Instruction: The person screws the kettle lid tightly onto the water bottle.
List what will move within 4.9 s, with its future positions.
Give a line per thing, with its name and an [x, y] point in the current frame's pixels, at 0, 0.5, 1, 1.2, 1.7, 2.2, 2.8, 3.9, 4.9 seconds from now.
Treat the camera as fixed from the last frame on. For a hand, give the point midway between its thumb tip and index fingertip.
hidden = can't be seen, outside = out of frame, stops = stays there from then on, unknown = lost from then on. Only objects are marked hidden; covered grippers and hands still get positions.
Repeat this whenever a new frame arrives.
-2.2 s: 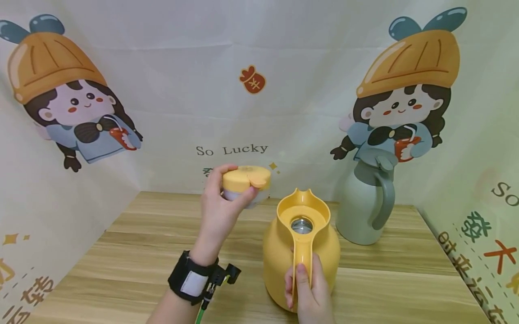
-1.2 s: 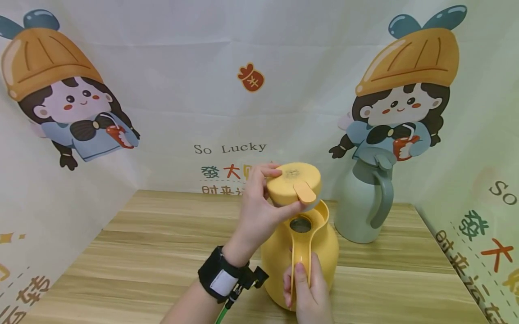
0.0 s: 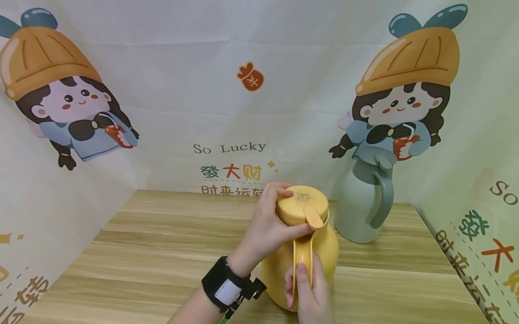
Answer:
left hand: [293, 208] [292, 209] [294, 211] [293, 211] [292, 210] [294, 209] [299, 195] [302, 207] [308, 195]

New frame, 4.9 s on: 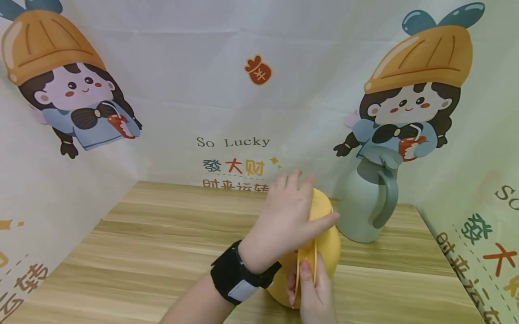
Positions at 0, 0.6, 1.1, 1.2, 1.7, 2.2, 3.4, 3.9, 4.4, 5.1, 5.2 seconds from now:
left hand: [313, 193] [311, 203] [315, 204] [316, 204] [319, 205] [318, 208] [312, 201] [314, 205] [316, 207] [316, 208] [317, 204]

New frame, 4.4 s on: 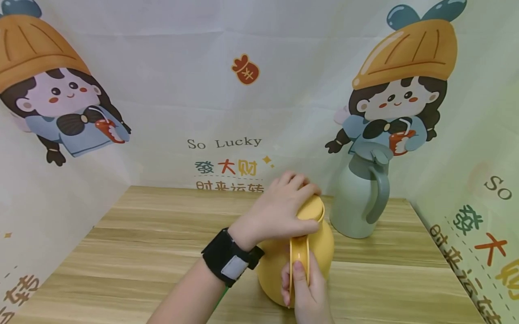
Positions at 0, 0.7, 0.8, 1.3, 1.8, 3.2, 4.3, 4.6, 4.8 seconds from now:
left hand: [307, 205] [308, 207] [309, 202] [301, 192] [301, 202] [307, 210] [318, 205] [319, 209] [318, 212]

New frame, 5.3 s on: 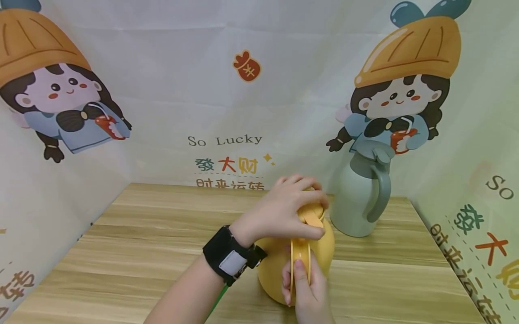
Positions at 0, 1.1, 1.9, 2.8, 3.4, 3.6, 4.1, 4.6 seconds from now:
left hand: [314, 216] [314, 203] [307, 206] [306, 208] [306, 209] [306, 208] [251, 186] [255, 219]
right hand: [283, 247] [283, 252] [283, 248] [281, 247] [281, 247] [281, 247] [281, 247] [281, 258]

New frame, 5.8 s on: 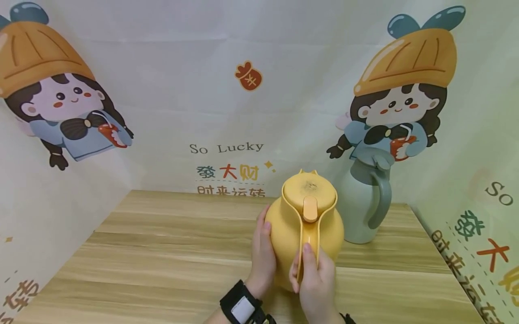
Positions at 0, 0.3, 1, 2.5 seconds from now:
yellow thermos lid: [309, 191] [311, 168] [311, 149] [311, 157]
yellow thermos jug: [305, 235] [306, 209] [307, 189] [308, 195]
left hand: [263, 208] [265, 187] [273, 169] [275, 175]
right hand: [291, 246] [294, 219] [296, 190] [297, 190]

